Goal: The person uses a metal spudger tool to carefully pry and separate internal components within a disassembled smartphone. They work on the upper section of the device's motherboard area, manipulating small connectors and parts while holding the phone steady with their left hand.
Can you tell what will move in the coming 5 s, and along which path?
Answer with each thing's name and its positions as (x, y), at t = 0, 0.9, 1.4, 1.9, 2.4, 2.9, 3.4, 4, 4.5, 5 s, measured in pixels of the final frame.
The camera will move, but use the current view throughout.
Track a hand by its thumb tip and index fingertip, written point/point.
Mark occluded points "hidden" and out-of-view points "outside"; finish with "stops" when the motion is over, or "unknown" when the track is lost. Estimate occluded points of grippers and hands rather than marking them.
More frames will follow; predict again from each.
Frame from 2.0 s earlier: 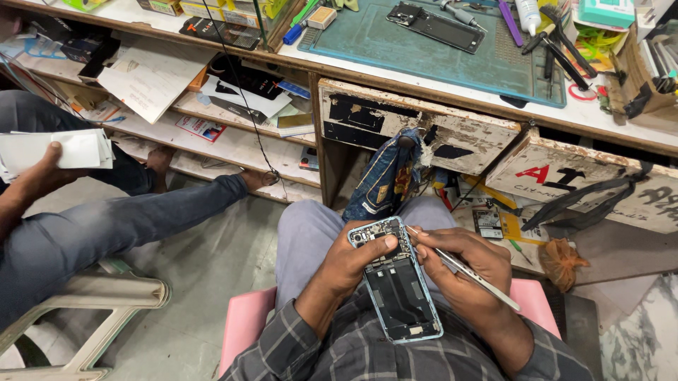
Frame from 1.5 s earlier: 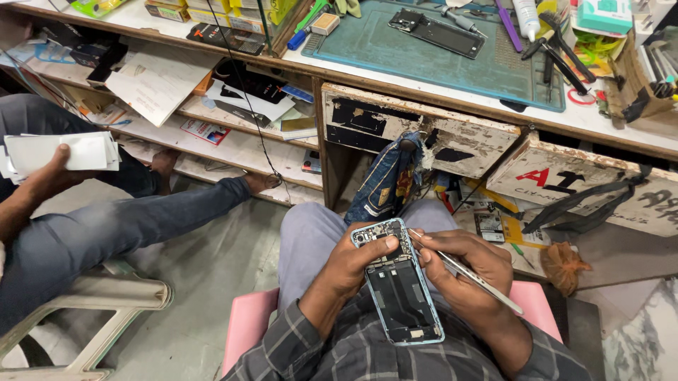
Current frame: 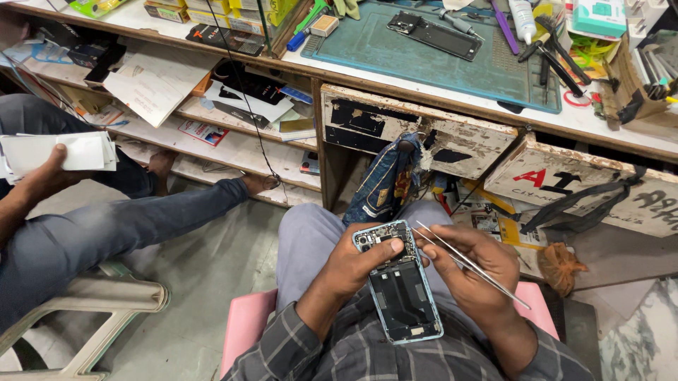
metal tweezers: (472, 267) (436, 256) (446, 260) (477, 259) (459, 252) (464, 258) (464, 265) stops
left hand: (399, 242)/(417, 240) (411, 249)/(404, 250) (410, 248)/(404, 252) (394, 238)/(412, 232) (388, 230)/(408, 214) (387, 231)/(406, 222) (390, 235)/(408, 229) (390, 238)/(408, 234) stops
right hand: (431, 248)/(436, 229) (419, 235)/(431, 232) (428, 238)/(436, 238) (444, 226)/(448, 243) (432, 242)/(433, 214) (427, 247)/(425, 230) (429, 252)/(426, 232) (429, 252)/(426, 234) stops

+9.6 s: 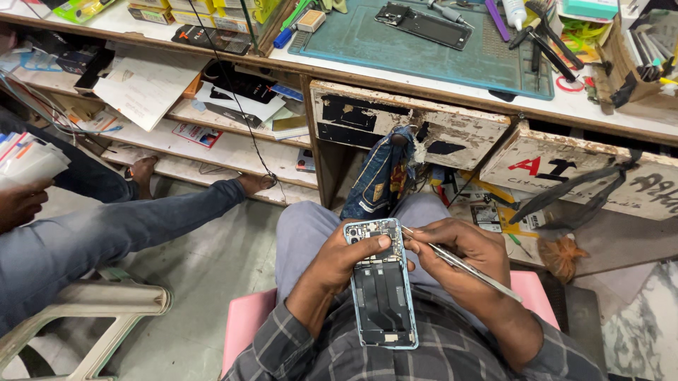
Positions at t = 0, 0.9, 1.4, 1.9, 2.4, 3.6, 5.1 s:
metal tweezers: (462, 265) (459, 263) (457, 269) (456, 272) (455, 274) (450, 265) (446, 269)
left hand: (387, 240)/(404, 232) (396, 243)/(404, 246) (397, 247)/(403, 250) (397, 245)/(402, 253) (397, 247)/(399, 251) (375, 230)/(396, 223) (375, 233)/(397, 230)

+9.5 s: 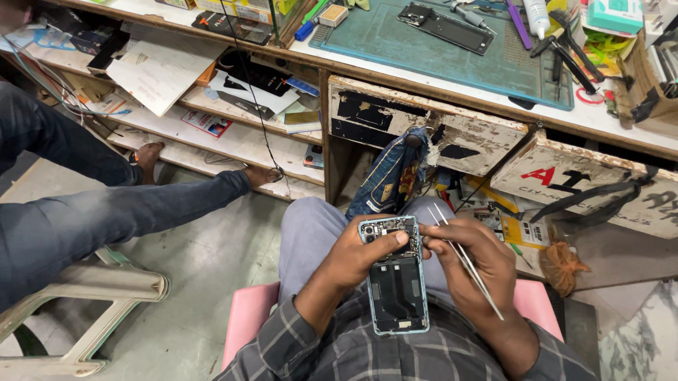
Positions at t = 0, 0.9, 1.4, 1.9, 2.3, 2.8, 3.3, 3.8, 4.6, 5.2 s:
right hand: (433, 245)/(433, 231) (423, 247)/(427, 231) (440, 244)/(445, 222) (428, 250)/(433, 233) stops

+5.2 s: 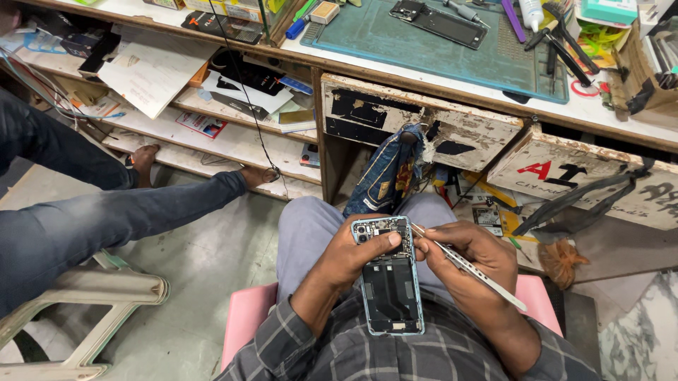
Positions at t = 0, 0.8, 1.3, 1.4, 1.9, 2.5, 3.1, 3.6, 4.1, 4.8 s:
opened blue-framed smartphone: (388, 275) (389, 277) (391, 277) (391, 278) (390, 278) (389, 283) (392, 283) (381, 280) (373, 277) (372, 278)
metal tweezers: (468, 267) (465, 272) (459, 274) (459, 275) (462, 265) (470, 246) (473, 230) (469, 228) (454, 213) (440, 204)
right hand: (425, 246)/(428, 233) (423, 245)/(425, 234) (419, 245)/(425, 233) (417, 244)/(424, 234) (416, 241)/(423, 230) (424, 243)/(426, 228) (431, 243)/(429, 225) (437, 250)/(427, 227) (467, 223)/(461, 210) (449, 208)/(436, 203)

